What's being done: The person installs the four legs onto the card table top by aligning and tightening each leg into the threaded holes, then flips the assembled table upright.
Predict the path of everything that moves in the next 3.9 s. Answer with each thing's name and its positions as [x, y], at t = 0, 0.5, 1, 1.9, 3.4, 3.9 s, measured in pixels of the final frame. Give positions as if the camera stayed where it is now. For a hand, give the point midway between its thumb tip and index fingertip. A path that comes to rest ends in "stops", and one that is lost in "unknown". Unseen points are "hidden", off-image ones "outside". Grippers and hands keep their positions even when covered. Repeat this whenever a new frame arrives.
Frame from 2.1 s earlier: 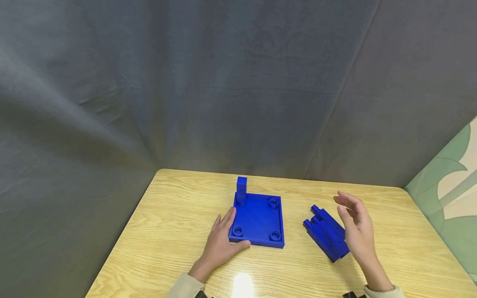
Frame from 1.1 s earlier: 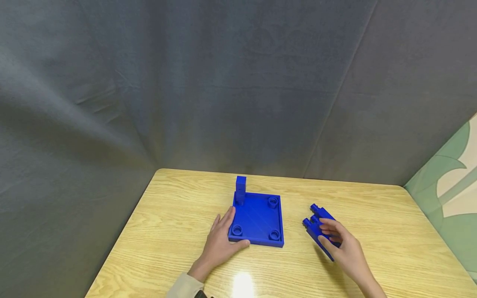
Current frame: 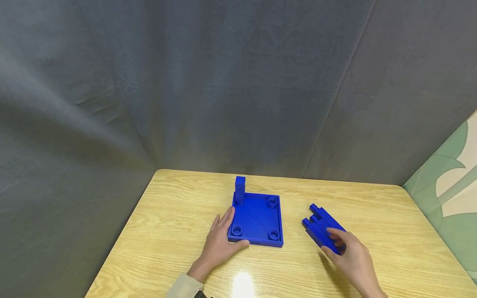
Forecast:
blue table leg: [320, 238] [320, 238] [319, 238] [322, 237] [304, 202] [297, 191]
right hand: [330, 240] [331, 245] [331, 245] [336, 244] [310, 197] [308, 184]

